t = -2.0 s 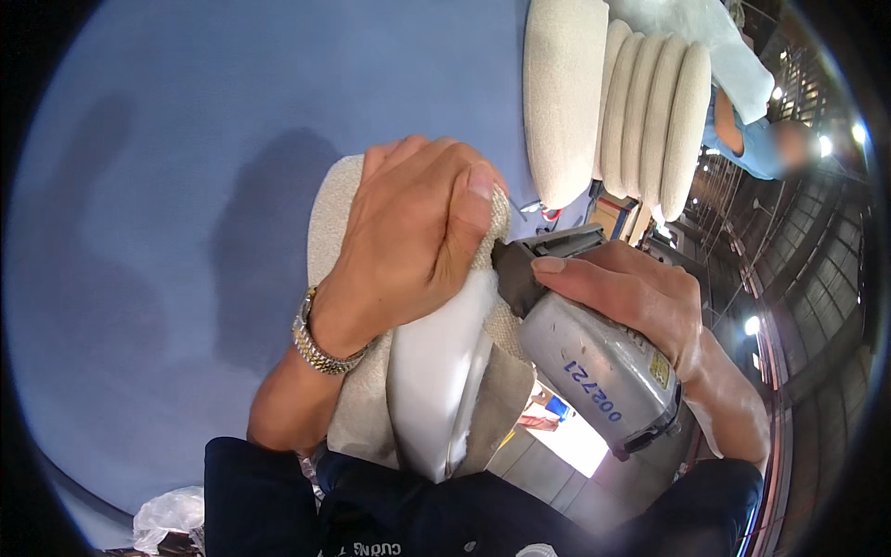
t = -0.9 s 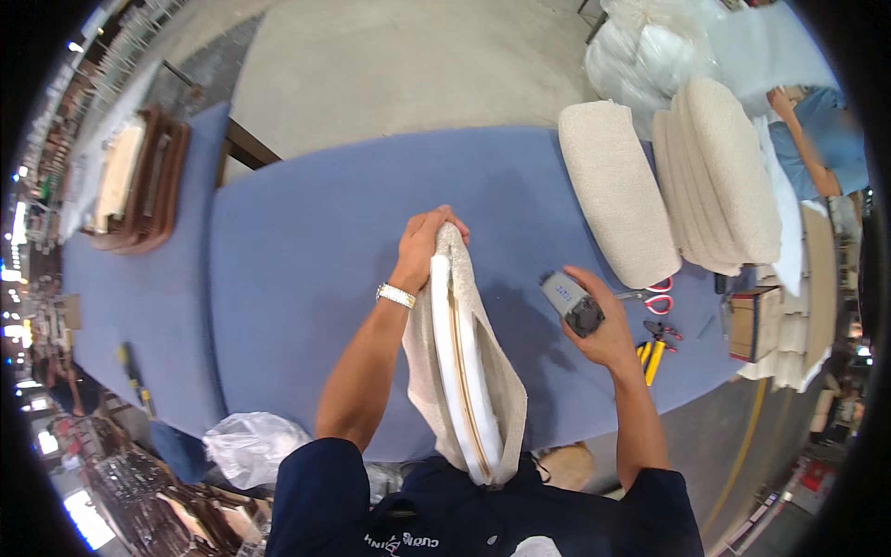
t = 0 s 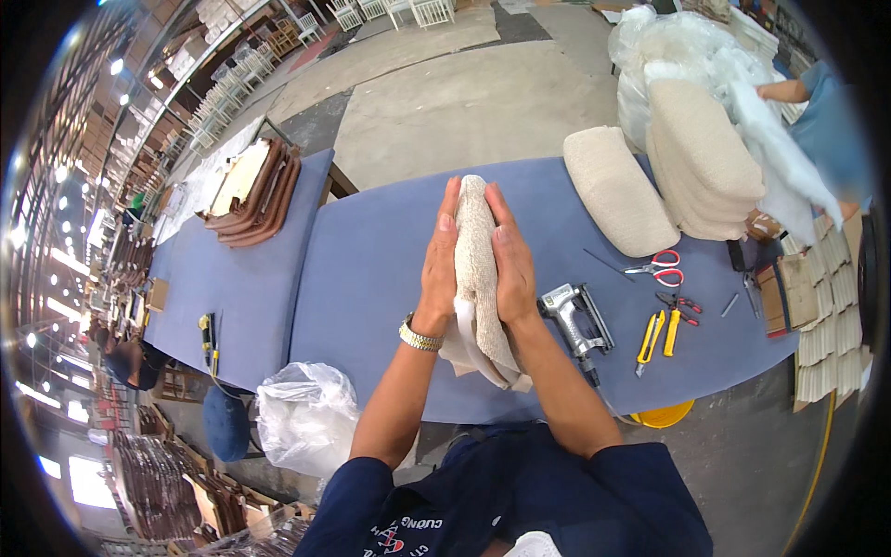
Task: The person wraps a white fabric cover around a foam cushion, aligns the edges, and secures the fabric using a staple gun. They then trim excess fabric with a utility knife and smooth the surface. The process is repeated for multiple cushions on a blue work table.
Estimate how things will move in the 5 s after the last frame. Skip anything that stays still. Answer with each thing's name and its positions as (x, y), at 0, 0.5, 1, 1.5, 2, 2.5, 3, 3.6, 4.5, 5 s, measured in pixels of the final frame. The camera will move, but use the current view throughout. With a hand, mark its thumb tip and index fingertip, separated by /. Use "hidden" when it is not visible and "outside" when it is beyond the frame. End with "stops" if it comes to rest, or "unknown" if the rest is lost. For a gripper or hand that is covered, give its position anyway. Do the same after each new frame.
beige fabric-covered foam cushion: (476, 281) (486, 312) (443, 316) (479, 301) (439, 310) (454, 314) (449, 363) (441, 333) (513, 297) (501, 271)
left hand: (442, 214)/(459, 185) (450, 293)/(451, 239) (406, 253)/(411, 229) (447, 332)/(447, 310) (423, 316)/(442, 316) (433, 329)/(446, 321) (414, 355)/(408, 293) (413, 351)/(416, 318) (524, 306)/(490, 271) (503, 215)/(525, 219)
right hand: (502, 229)/(492, 191) (514, 281)/(493, 253) (451, 278)/(427, 257) (468, 292)/(449, 282) (455, 298)/(455, 288) (442, 400)/(461, 359) (478, 406)/(460, 360) (488, 312)/(525, 279) (515, 227)/(512, 214) (525, 231)/(518, 217)

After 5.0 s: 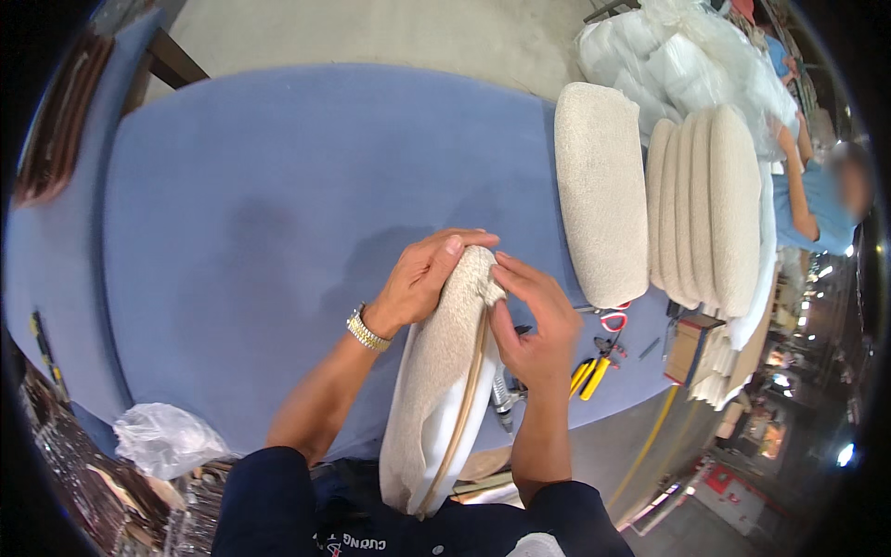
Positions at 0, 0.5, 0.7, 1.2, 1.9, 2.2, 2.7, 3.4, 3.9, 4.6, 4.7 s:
beige fabric-covered foam cushion: (445, 376) (443, 367) (447, 371) (513, 383) (496, 515) (453, 457) (423, 379) (422, 358) (427, 371) (428, 374) (430, 364)
left hand: (457, 235)/(488, 241) (494, 219)/(494, 261) (483, 220)/(501, 260) (465, 206)/(484, 231) (459, 464)/(542, 335) (444, 380)/(466, 315) (464, 271)/(450, 185) (457, 221)/(468, 180) (466, 233)/(477, 192) (445, 240)/(460, 217) (444, 240)/(462, 219)
right hand: (498, 297)/(496, 272) (502, 292)/(507, 280) (503, 310)/(507, 299) (588, 456)/(592, 441) outside/(537, 543) (555, 397)/(561, 396) (468, 228)/(469, 218) (492, 198)/(493, 194) (508, 215)/(509, 207) (467, 237)/(477, 233) (463, 239)/(475, 239)

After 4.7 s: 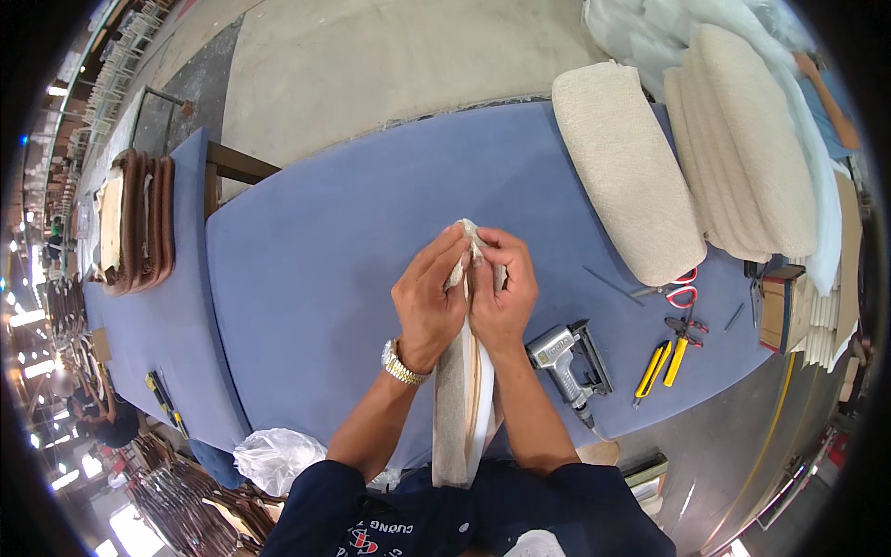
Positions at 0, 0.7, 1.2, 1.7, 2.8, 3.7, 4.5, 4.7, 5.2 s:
beige fabric-covered foam cushion: (465, 362) (459, 357) (461, 356) (464, 346) (449, 329) (467, 336) (481, 341) stops
silver pneumatic staple gun: (569, 365) (569, 365) (569, 365) (565, 358) (558, 291) stops
left hand: (461, 261)/(467, 242) (464, 243)/(482, 229) (478, 263)/(490, 233) (472, 281)/(489, 233) (441, 291)/(437, 235) (465, 281)/(467, 239) (488, 287)/(487, 238) (487, 289)/(484, 236) (474, 291)/(478, 235)
right hand: (476, 257)/(483, 255) (484, 285)/(495, 289) (476, 298)/(484, 291) (555, 383)/(575, 345) (454, 308)/(470, 235) (469, 324)/(473, 273) (496, 283)/(493, 264) (491, 285)/(487, 267) (481, 281)/(484, 277)

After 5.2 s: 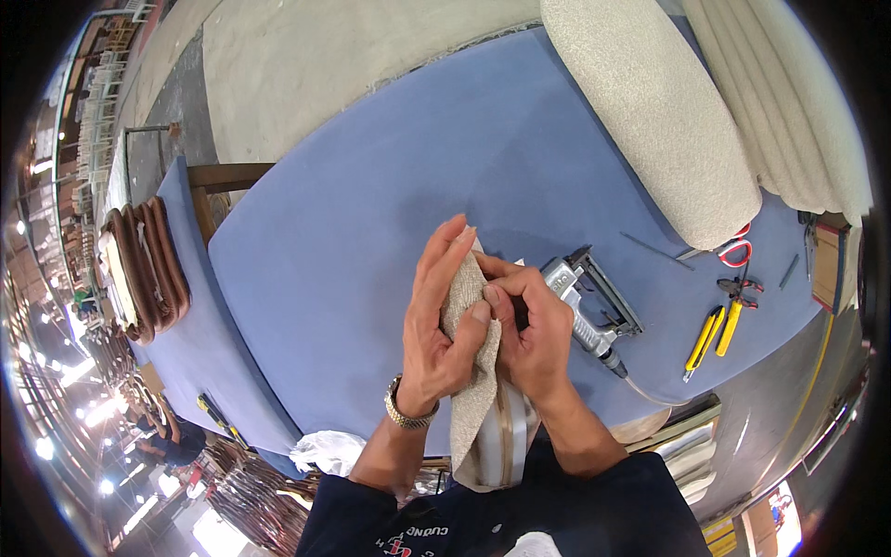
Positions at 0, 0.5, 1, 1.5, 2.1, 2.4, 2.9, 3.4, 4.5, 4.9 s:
beige fabric-covered foam cushion: (486, 373) (475, 364) (486, 370) (474, 371) (476, 377) (471, 382) (467, 381) (464, 385) (457, 363) (443, 357)
silver pneumatic staple gun: (592, 306) (592, 306) (592, 306) (571, 298) (658, 288) (599, 340) (578, 350) (577, 355) (570, 345) (554, 339)
left hand: (477, 306)/(469, 234) (460, 296)/(451, 235) (486, 295)/(476, 230) (490, 300)/(482, 233) (497, 300)/(497, 235) (493, 309)/(500, 235) (491, 315)/(495, 233) (495, 315)/(494, 234) (479, 328)/(481, 231) (475, 324)/(469, 228)
right hand: (485, 289)/(490, 281) (481, 295)/(487, 291) (501, 291)/(505, 290) (565, 322)/(579, 280) (620, 331)/(630, 266) (582, 372)/(561, 277) (585, 372)/(521, 295) (585, 367)/(514, 311) (575, 353)/(505, 294) (557, 339)/(493, 277)

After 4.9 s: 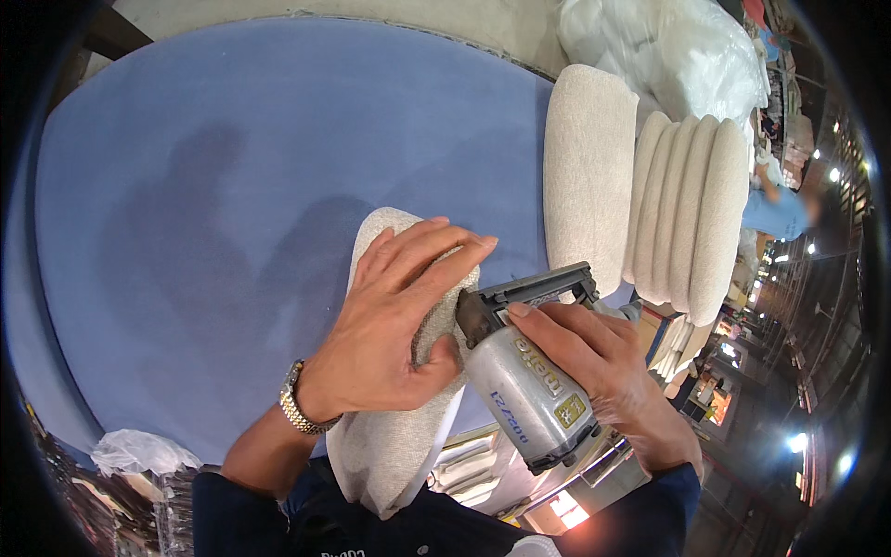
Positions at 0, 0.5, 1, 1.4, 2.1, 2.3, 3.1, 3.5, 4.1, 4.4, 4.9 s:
beige fabric-covered foam cushion: (404, 383) (401, 369) (386, 375) (385, 372) (396, 378) (396, 393) (427, 416) (410, 408) (414, 408) (392, 410) (395, 407)
silver pneumatic staple gun: (526, 370) (535, 364) (536, 365) (541, 369) (546, 342) (521, 336) (491, 367) stops
left hand: (433, 345)/(487, 249) (478, 226)/(490, 252) (473, 220)/(473, 265) (474, 224)/(473, 270) (481, 219)/(476, 259) (469, 208)/(468, 253) (431, 321)/(425, 281) (377, 271)/(370, 264) (390, 278)/(385, 267) (338, 271)/(335, 272) (373, 266)/(353, 235)
right hand: (526, 370)/(511, 310) (535, 366)/(516, 300) (536, 363)/(510, 291) (534, 365)/(514, 304) (545, 365)/(526, 299) (530, 375)/(520, 306) (449, 377)/(460, 340) (430, 303)/(452, 267) (454, 276)/(462, 268) (419, 283)/(437, 279) (432, 316)/(449, 296)

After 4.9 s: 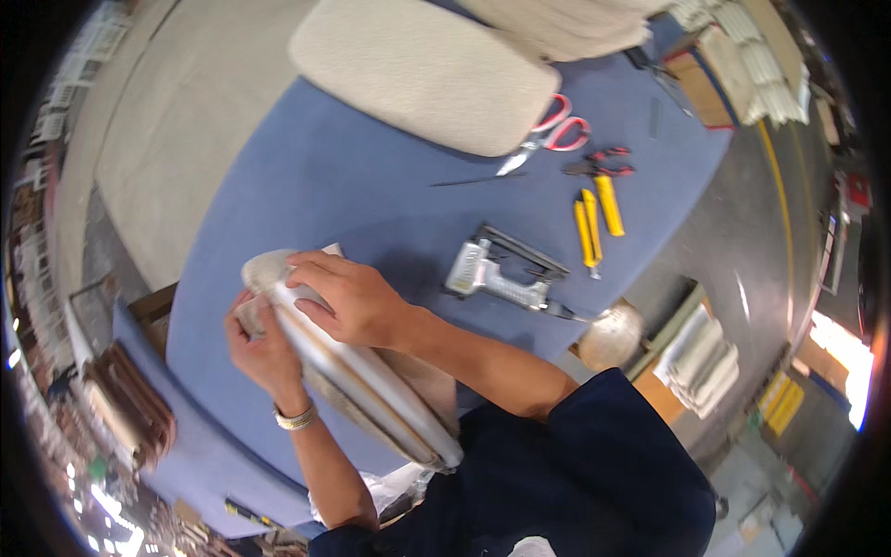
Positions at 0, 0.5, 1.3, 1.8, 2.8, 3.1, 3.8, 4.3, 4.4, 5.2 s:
yellow utility knife: (589, 230) (594, 220) (325, 310) (319, 312) (332, 303) (335, 307) (343, 328) (331, 322) (329, 321) (352, 288)
left hand: (262, 298)/(251, 292) (275, 288)/(258, 279) (285, 288)/(273, 289) (289, 285)/(278, 290) (293, 278)/(284, 280) (291, 281)/(283, 281) (270, 290)/(272, 291) (281, 287)/(268, 283) (275, 285)/(267, 281) (290, 282)/(269, 267)
right hand: (317, 294)/(309, 276) (583, 238)/(608, 213) (306, 294)/(296, 272) (305, 291)/(293, 272) (317, 284)/(307, 264) (317, 290)/(309, 271) (324, 309)/(316, 288) (311, 301)/(301, 280) (310, 298)/(299, 279) (335, 264)/(324, 246)

